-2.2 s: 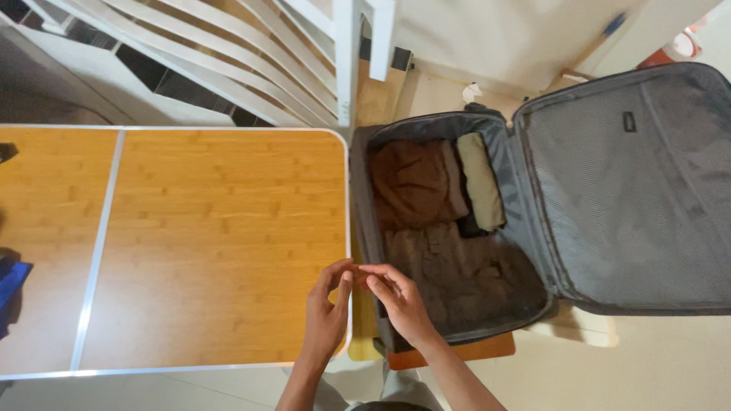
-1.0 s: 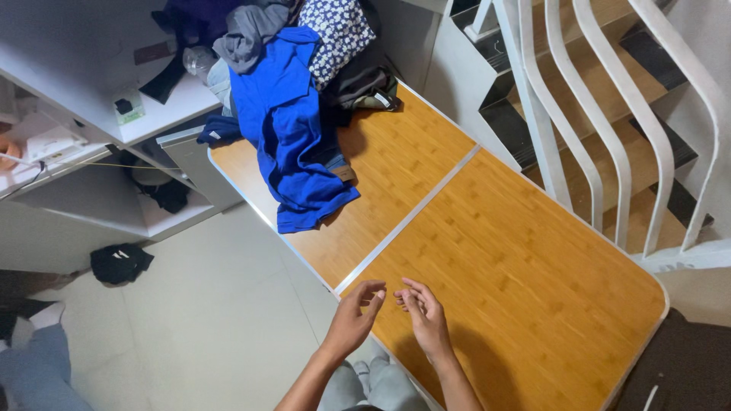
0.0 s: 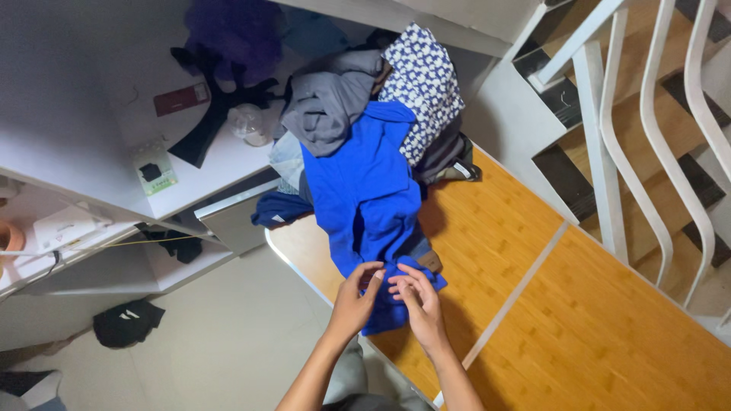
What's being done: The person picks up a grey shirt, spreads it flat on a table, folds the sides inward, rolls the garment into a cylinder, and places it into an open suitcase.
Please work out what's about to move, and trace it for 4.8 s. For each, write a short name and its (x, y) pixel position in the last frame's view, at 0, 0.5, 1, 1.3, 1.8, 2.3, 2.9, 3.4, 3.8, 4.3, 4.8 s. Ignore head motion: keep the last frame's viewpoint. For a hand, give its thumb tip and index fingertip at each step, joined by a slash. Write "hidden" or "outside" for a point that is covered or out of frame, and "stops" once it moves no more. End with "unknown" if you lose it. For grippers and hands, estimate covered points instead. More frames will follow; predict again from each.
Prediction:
grey T-shirt: (330, 103) (330, 103) (345, 95) (405, 182) outside outside outside outside (550, 391) (524, 360) outside
left hand: (381, 273)/(382, 266) (315, 227)/(318, 221) (345, 205)/(323, 178) (369, 201)/(338, 170) (649, 373)/(645, 352) outside outside (571, 335)/(581, 322) (452, 326)/(462, 313) (450, 331)/(448, 312) (494, 375)/(501, 368)
right hand: (401, 283)/(398, 267) (347, 139)/(352, 126) (382, 165)/(385, 167) (485, 283)/(490, 278) outside outside outside outside outside (478, 404)/(489, 380) outside

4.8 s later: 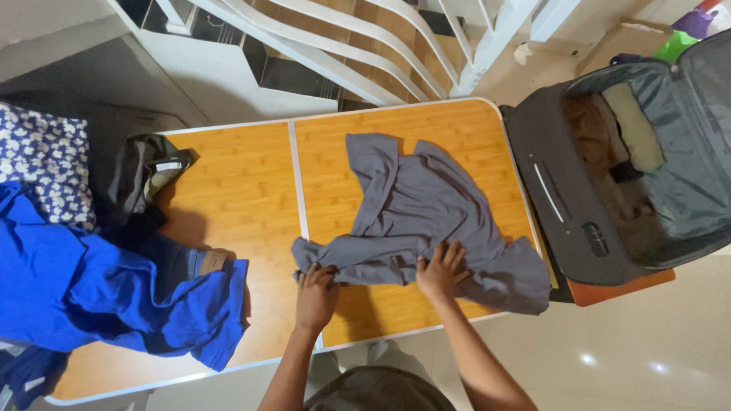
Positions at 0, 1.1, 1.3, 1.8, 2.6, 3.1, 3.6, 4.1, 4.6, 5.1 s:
grey T-shirt: (423, 228) (409, 252) (404, 256) (409, 261) (396, 336) (435, 236) (370, 260) (420, 183) (365, 183) (370, 209)
left hand: (339, 287)/(339, 276) (341, 270)/(340, 243) (336, 283)/(343, 259) (301, 275)/(296, 270) (215, 295)/(217, 301) (166, 250)/(160, 234) (278, 345)/(267, 350) (161, 167)/(166, 150) (248, 274)/(254, 255) (281, 314)/(275, 312)
right hand: (420, 258)/(443, 242) (364, 342)/(354, 311) (392, 350)/(411, 292) (449, 329)/(449, 313) (580, 282)/(563, 270) (676, 221)/(685, 214) (474, 345)/(491, 320) (679, 161)/(696, 125) (530, 242)/(523, 223) (487, 320)/(485, 300)

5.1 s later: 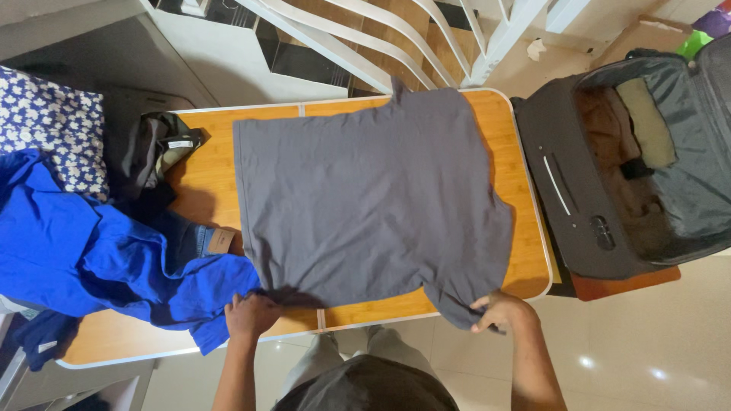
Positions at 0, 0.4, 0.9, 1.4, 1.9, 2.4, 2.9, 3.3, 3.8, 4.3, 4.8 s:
left hand: (273, 301)/(267, 298) (324, 238)/(298, 213) (323, 189)/(305, 168) (345, 177)/(339, 155) (314, 164)/(294, 144) (281, 163)/(257, 146) (319, 176)/(306, 155) (289, 166)/(269, 147) stops
right hand: (479, 319)/(478, 299) (395, 223)/(403, 197) (362, 194)/(369, 169) (349, 178)/(353, 154) (396, 155)/(402, 135) (444, 133)/(456, 117) (404, 139)/(412, 122) (421, 145)/(436, 126) (426, 148)/(439, 130) stops

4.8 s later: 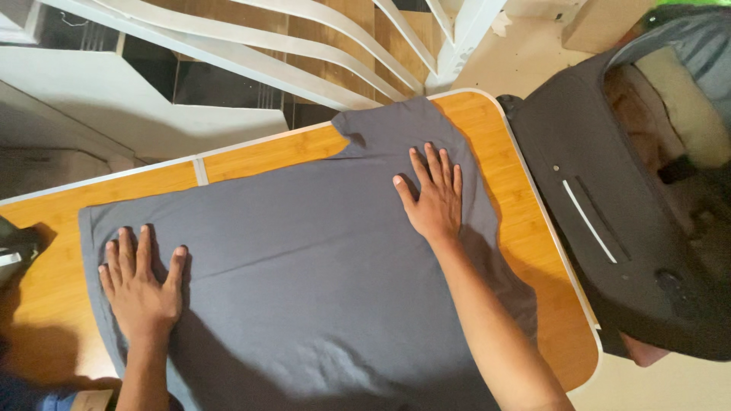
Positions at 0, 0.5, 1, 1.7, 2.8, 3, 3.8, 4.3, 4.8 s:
left hand: (182, 252)/(142, 227) (180, 248)/(142, 224) (177, 246)/(141, 222) (176, 247)/(140, 223) (174, 241)/(139, 212) (172, 242)/(136, 213) (167, 243)/(123, 216) (161, 246)/(118, 217) (162, 248)/(120, 219)
right hand: (397, 180)/(414, 149) (396, 183)/(413, 152) (396, 181)/(422, 152) (395, 180)/(420, 151) (396, 180)/(409, 159) (296, 209)/(302, 182) (297, 203)/(299, 169) (409, 169)/(419, 140) (414, 167)/(435, 138)

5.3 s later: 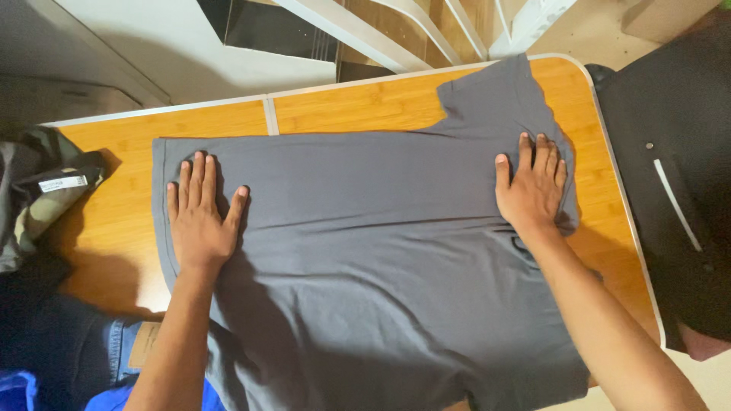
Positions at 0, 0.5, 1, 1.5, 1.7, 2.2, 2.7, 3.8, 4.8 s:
left hand: (243, 191)/(207, 157) (244, 192)/(206, 157) (243, 186)/(206, 153) (299, 190)/(272, 154) (225, 194)/(189, 163) (231, 199)/(200, 169) (250, 164)/(226, 134) (232, 179)/(208, 151) (337, 247)/(318, 206)
right hand: (501, 159)/(527, 133) (466, 97)/(475, 62) (492, 71)/(502, 45) (415, 156)/(421, 119) (462, 144)/(472, 108) (471, 132)/(482, 99) (355, 157)/(359, 115) (476, 122)/(496, 88) (311, 237)/(314, 194)

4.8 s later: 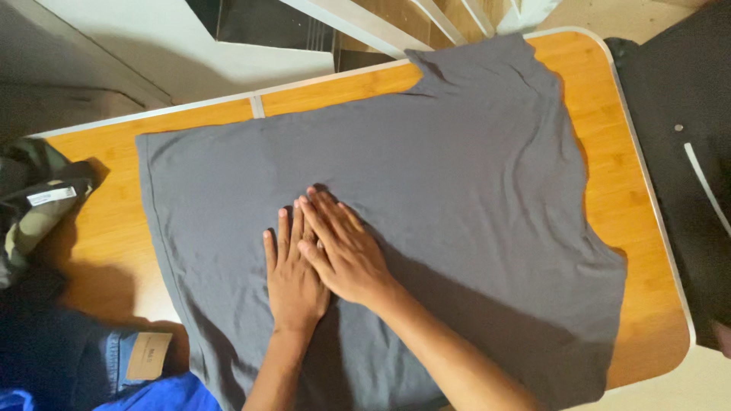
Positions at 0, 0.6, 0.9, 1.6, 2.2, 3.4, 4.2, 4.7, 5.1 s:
left hand: (331, 252)/(312, 210) (329, 242)/(308, 207) (334, 240)/(314, 205) (379, 240)/(355, 204) (403, 229)/(387, 196) (316, 270)/(285, 233) (321, 342)/(291, 307) (323, 345)/(289, 309) (333, 336)/(291, 300)
right hand: (303, 244)/(307, 198) (517, 160)/(527, 126) (505, 150)/(513, 116) (479, 180)/(486, 144) (480, 183)/(480, 149) (422, 197)/(431, 160) (334, 299)/(350, 255) (426, 278)/(436, 243) (557, 240)/(572, 207)

